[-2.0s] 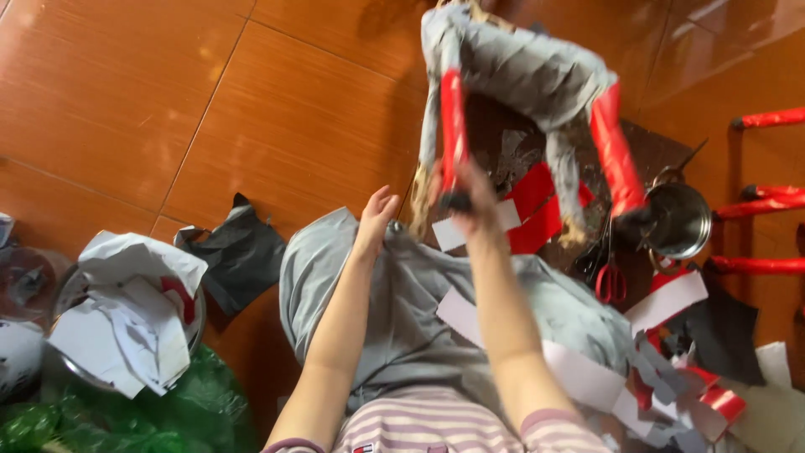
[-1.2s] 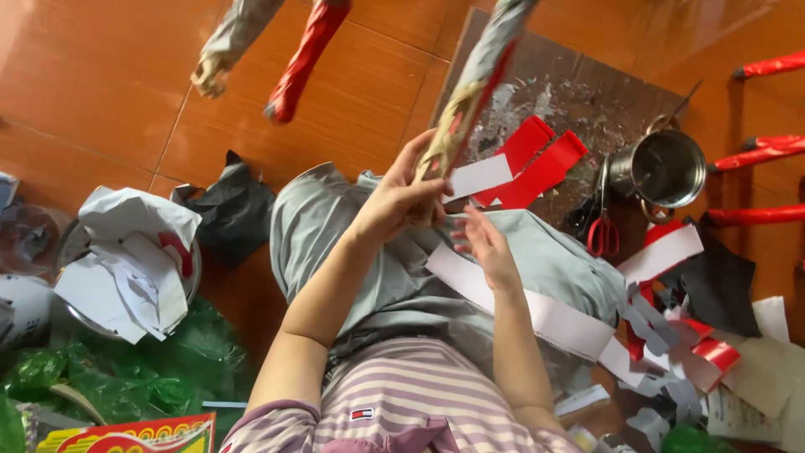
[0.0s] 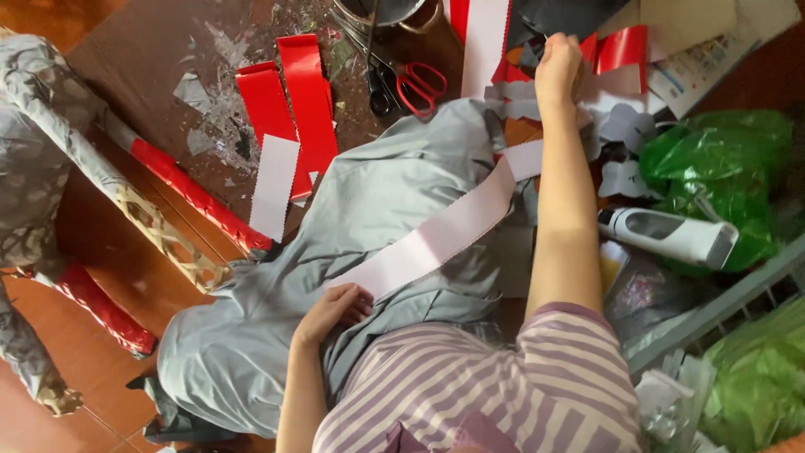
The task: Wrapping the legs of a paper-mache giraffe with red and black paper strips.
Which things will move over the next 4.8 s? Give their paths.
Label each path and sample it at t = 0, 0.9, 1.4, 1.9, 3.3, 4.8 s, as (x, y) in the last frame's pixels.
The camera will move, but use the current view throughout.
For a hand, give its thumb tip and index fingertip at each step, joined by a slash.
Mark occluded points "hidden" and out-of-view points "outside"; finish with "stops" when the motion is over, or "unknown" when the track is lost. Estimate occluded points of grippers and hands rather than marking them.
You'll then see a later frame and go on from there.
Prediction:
paper-mache giraffe: (35, 151) (35, 151) (35, 151) (35, 151) (35, 151) (184, 222)
black paper sheet: (562, 16) (566, 46) (556, 30) (556, 33) (324, 230) (260, 239)
left hand: (358, 287)/(370, 302) (355, 276)/(370, 288) (351, 274)/(366, 285) (350, 274)/(366, 285) (279, 276)/(293, 259) (236, 243)/(242, 236)
right hand: (550, 46)/(548, 49) (536, 77)/(553, 81) (526, 70)/(539, 80) (522, 69)/(542, 82) (343, 220)/(330, 197) (237, 228)/(249, 224)

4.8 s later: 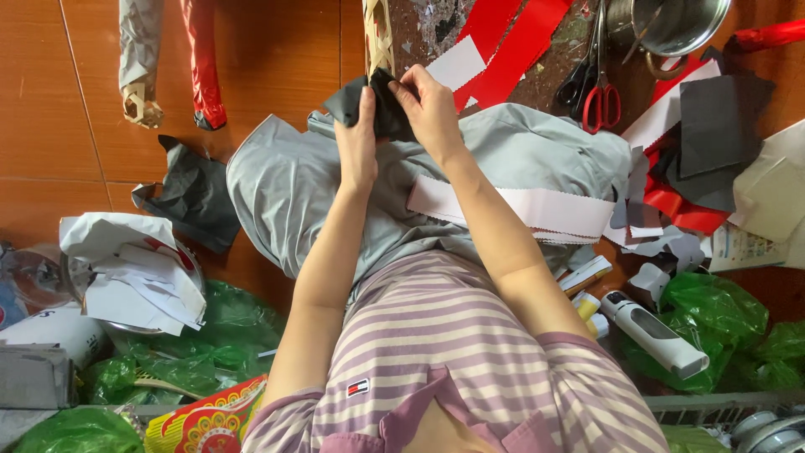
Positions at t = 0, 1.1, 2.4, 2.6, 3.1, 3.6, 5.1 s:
paper-mache giraffe: (377, 35) (374, 39) outside outside outside outside outside
black paper sheet: (377, 107) (414, 125) (384, 108) (386, 133) (379, 127) (377, 132) (398, 123)
long red paper strip with white back: (522, 209) (522, 209) (522, 209) (522, 209) (520, 215) (551, 197) (576, 122)
left hand: (367, 94)/(370, 91) (406, 108)/(390, 75) (400, 103)/(392, 79) (399, 100)/(401, 95) (395, 101)/(395, 84) (390, 101)/(391, 103) (392, 82)/(407, 93)
right hand: (392, 82)/(402, 88) (422, 181)/(414, 172) (398, 104)/(400, 95) (397, 108)/(395, 101) (438, 214)/(440, 171) (483, 162)/(481, 155) (468, 94)/(456, 68)

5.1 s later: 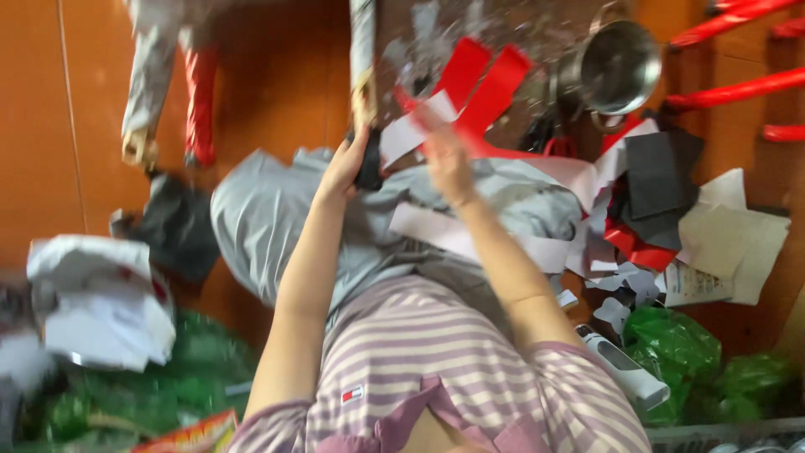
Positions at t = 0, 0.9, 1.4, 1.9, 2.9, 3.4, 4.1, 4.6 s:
paper-mache giraffe: (252, 10) (350, 77) (350, 77) (351, 73) outside outside (351, 39) (357, 74)
black paper sheet: (369, 161) (364, 184) (364, 184) (371, 184) (376, 192) (374, 185) (368, 181) (368, 191)
long red paper strip with white back: (516, 157) (431, 158) (446, 164) (446, 161) (452, 143) (315, 139) (398, 110) (422, 126)
left hand: (363, 125)/(376, 135) (335, 154)/(341, 161) (339, 162)/(343, 164) (373, 160)/(350, 137) (365, 156)/(366, 140) (309, 127)/(245, 99) (370, 135)/(335, 105) (378, 151)/(348, 123)
right hand: (427, 135)/(417, 113) (396, 179)/(393, 202) (384, 162)/(384, 155) (384, 160)/(383, 151) (354, 143)/(350, 141) (355, 132)/(352, 129) (391, 126)/(386, 130) (447, 129)/(458, 118)

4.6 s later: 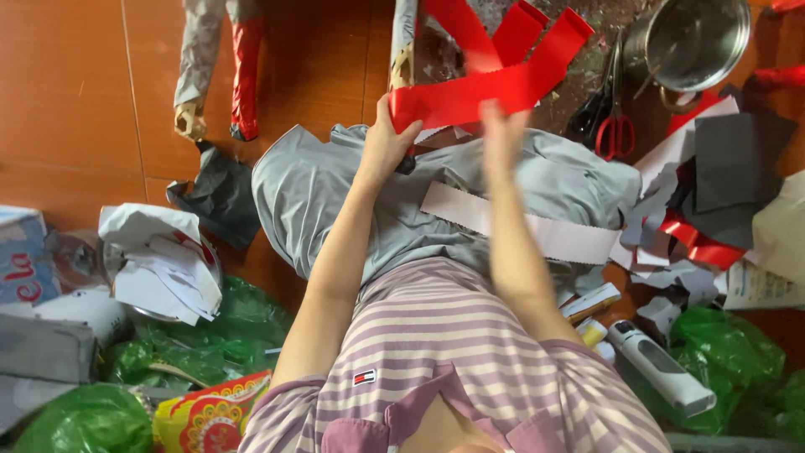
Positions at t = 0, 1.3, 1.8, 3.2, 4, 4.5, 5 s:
paper-mache giraffe: (402, 38) outside outside outside outside outside outside
black paper sheet: (405, 164) (398, 178) (394, 172) (391, 190) (394, 188) (392, 191) (378, 184)
long red paper strip with white back: (468, 96) outside (438, 81) outside (403, 84) (390, 35) (398, 36)
left hand: (419, 122)/(389, 92) (417, 21)/outside (414, 104)/(386, 72) (450, 25)/outside (417, 91)/(387, 33) outside (407, 34)/(385, 6)
right hand: (494, 101)/(508, 90) (387, 123)/(408, 93) (428, 94)/(425, 102) (409, 86)/(414, 77) (403, 32)/(390, 37) (387, 44)/(418, 9) (419, 25)/(414, 31)

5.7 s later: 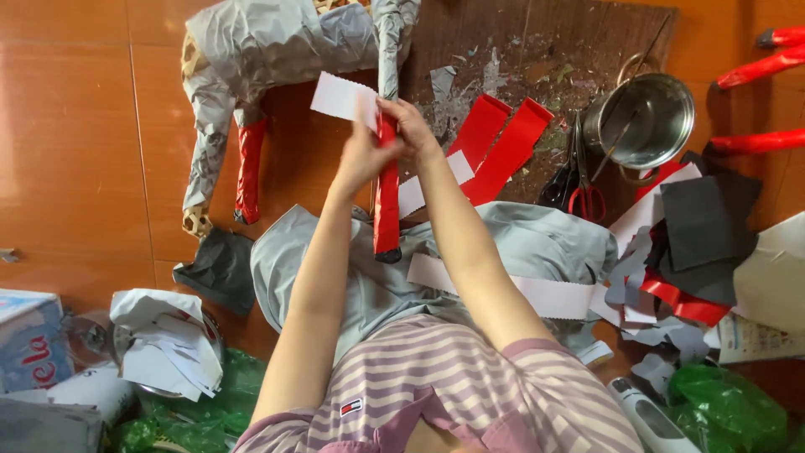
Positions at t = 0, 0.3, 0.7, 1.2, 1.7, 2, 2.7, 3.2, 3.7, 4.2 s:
paper-mache giraffe: (292, 48) (287, 41) (296, 59) (285, 65) (288, 62) (288, 62) (288, 62) (281, 63) (271, 58) (263, 59)
long red paper strip with white back: (384, 145) (387, 146) (383, 147) (381, 153) (390, 157) (391, 159) (387, 162) (388, 159) (388, 145) (391, 176)
thin glue brush: (616, 141) (626, 135) (635, 130) (590, 144) (418, 145) (381, 144) (565, 100) (582, 89) stops
left hand: (396, 144)/(355, 98) (374, 94)/(334, 58) (375, 94)/(374, 76) (376, 93)/(379, 82) (373, 101)/(372, 75) (374, 115)/(370, 75) (374, 106)/(373, 73) (368, 82)/(389, 80) (375, 95)/(362, 77) (386, 106)/(367, 92)
right hand: (381, 97)/(378, 103) (418, 103)/(422, 87) (611, 156)/(616, 147) (569, 182)/(566, 176) (455, 172)/(453, 154) (433, 165)/(425, 148) (548, 145)/(545, 134) (432, 145)/(422, 150) (404, 113)/(404, 118) (386, 97)/(385, 95)

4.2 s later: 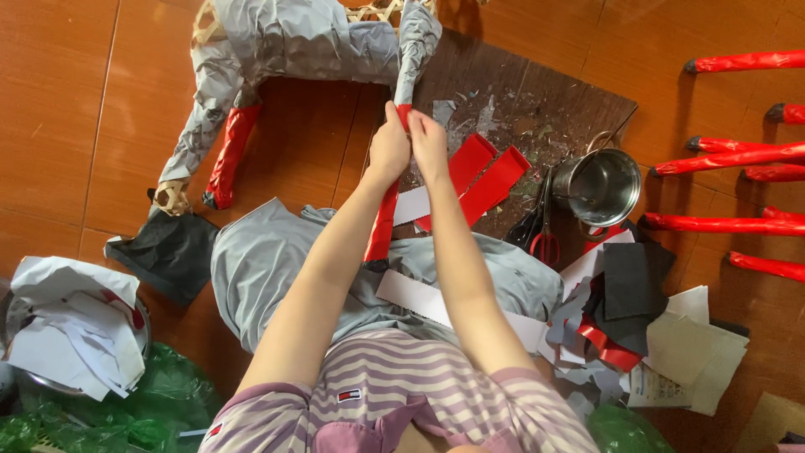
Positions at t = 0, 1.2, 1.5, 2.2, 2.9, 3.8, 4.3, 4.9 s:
paper-mache giraffe: (314, 44) (447, 93) (524, 127) (469, 205) stops
black paper sheet: (376, 266) (470, 257) (593, 234) (581, 234) stops
long red paper strip with white back: (390, 189) (486, 173) (570, 181) stops
black paper sheet: (628, 279) (628, 279) (628, 279) (658, 290) (653, 290) (692, 310) (484, 226) (473, 242)
left hand: (407, 123)/(391, 105) (261, 167)/(282, 155) (362, 220)/(375, 211) (394, 269)/(397, 262) (389, 274)/(395, 267) (382, 273)/(389, 264) (367, 272)/(374, 255) (312, 252)/(315, 256)
right hand: (411, 115)/(408, 113) (488, 225)/(474, 225) (579, 246)/(583, 232) (631, 305)/(652, 302) (623, 304)/(654, 299) (670, 302)/(682, 303) (446, 237)/(445, 224) (482, 264)/(479, 259)

